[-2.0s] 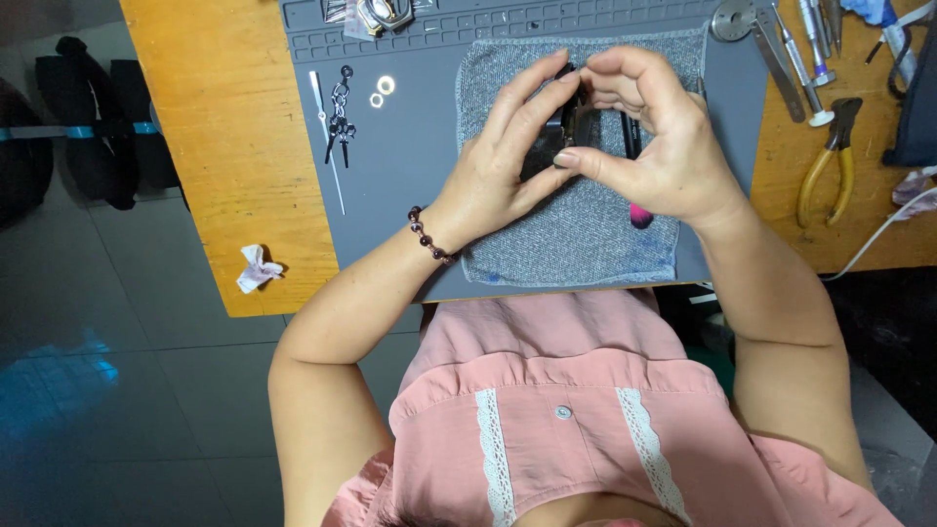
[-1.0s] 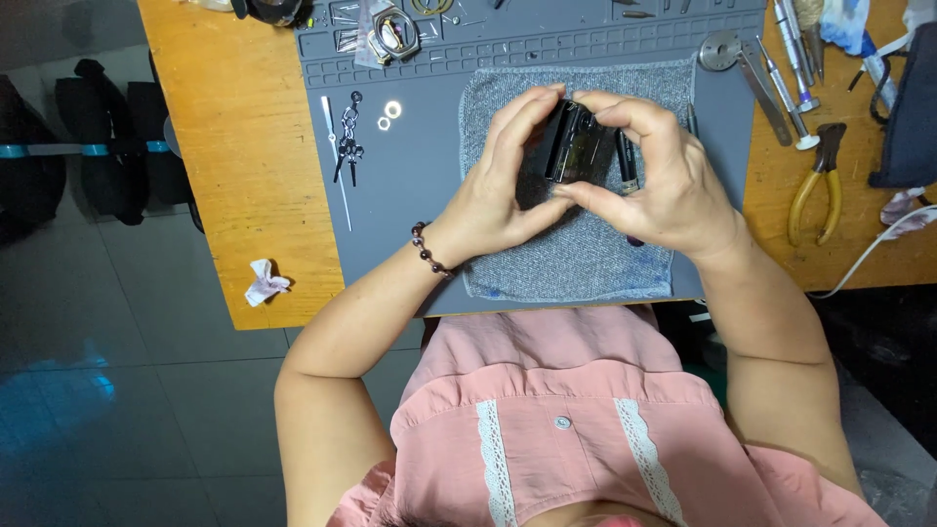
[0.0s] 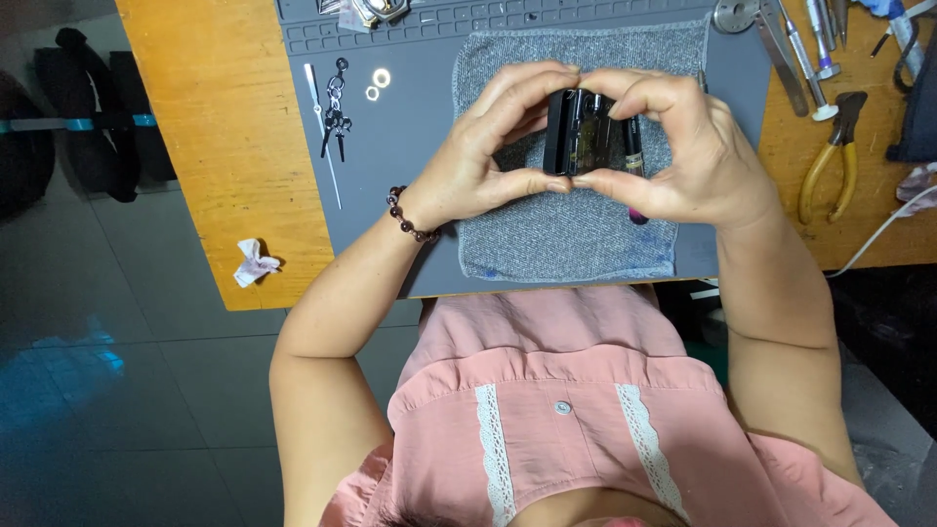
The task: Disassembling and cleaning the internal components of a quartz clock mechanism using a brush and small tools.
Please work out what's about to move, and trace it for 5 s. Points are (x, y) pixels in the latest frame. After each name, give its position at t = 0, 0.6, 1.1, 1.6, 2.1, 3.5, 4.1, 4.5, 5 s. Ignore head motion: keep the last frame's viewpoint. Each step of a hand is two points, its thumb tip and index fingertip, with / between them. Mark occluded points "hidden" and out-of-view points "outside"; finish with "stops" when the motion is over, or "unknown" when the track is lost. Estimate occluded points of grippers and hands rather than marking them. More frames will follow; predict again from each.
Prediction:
black quartz clock mechanism with translucent cover: (581, 133) (583, 131) (584, 131) (558, 109) (555, 106) (545, 105) (549, 107) (553, 93) (534, 97)
left hand: (567, 189)/(573, 83) (572, 190)/(572, 81) (570, 187)/(573, 80) (542, 116)/(547, 77) (566, 155)/(544, 42) (515, 113)/(560, 76) (518, 129)/(565, 76) (533, 144)/(560, 74) (552, 129)/(543, 65)
right hand: (580, 181)/(628, 107) (581, 182)/(628, 116) (582, 180)/(626, 123) (578, 167)/(587, 82) (580, 173)/(582, 96) (599, 107)/(596, 99) (607, 114)/(605, 102) (608, 115)/(607, 98) (580, 97)/(582, 89)

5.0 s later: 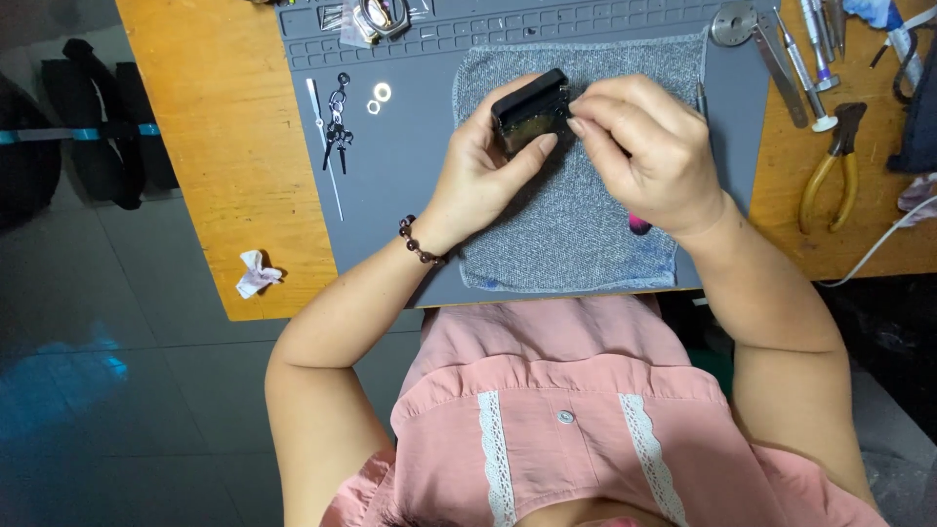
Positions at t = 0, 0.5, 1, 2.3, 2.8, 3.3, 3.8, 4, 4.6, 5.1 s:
black quartz clock mechanism with translucent cover: (531, 113) (546, 121) (540, 117) (493, 112) (525, 125) (564, 132) (563, 142) (560, 138) stops
left hand: (550, 143)/(540, 81) (557, 155)/(549, 76) (554, 156)/(544, 75) (511, 146)/(525, 68) (480, 85)/(553, 76) (570, 186)/(561, 84) (574, 189)/(561, 93) (574, 175)/(555, 88) stops
right hand: (576, 114)/(578, 106) (573, 109)/(573, 104) (570, 108)/(572, 103) (579, 124)/(590, 132) (554, 147)/(582, 109) (573, 180)/(594, 119) (569, 186)/(578, 124) (559, 184)/(574, 123) (570, 168)/(595, 138) (568, 191)/(575, 116)

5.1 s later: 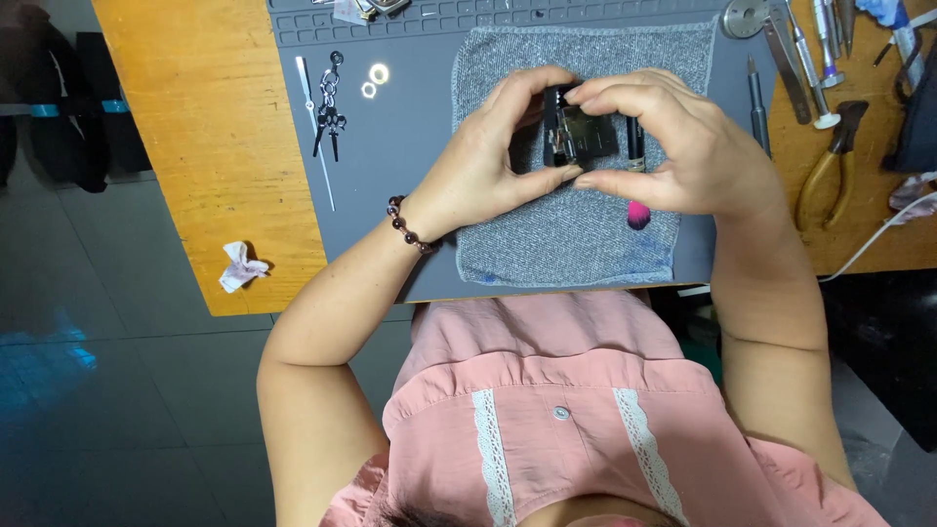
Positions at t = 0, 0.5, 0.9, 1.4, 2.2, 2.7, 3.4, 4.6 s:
black quartz clock mechanism with translucent cover: (575, 127) (589, 123) (584, 118) (583, 120) (575, 119) (575, 118) (576, 114) (555, 110)
left hand: (577, 171)/(571, 82) (584, 175)/(581, 81) (582, 170)/(576, 76) (571, 166)/(564, 78) (570, 158)/(558, 80) (571, 160)/(560, 79) (570, 156)/(560, 75) (579, 162)/(534, 73)
right hand: (578, 188)/(589, 110) (594, 158)/(607, 114) (590, 157)/(613, 101) (603, 144)/(610, 109) (608, 121)/(605, 104) (605, 122)/(609, 107) (605, 121)/(610, 103) (590, 124)/(567, 103)

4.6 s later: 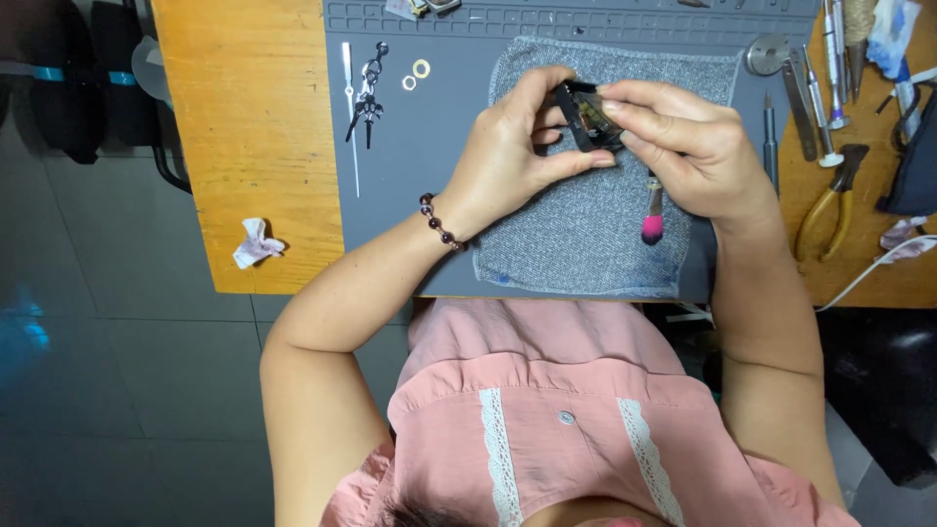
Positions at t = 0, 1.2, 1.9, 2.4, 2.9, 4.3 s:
black quartz clock mechanism with translucent cover: (590, 117) (610, 97) (594, 81) (593, 83) (609, 105) (601, 123)
left hand: (607, 169)/(573, 81) (601, 149)/(595, 40) (583, 125)/(575, 34) (587, 127)/(568, 32) (597, 145)/(599, 64) (577, 109)/(598, 71)
right hand: (622, 134)/(604, 111) (649, 131)/(636, 114) (631, 130)/(640, 114) (656, 99)/(655, 97) (636, 103)/(658, 84) (635, 163)/(630, 120)

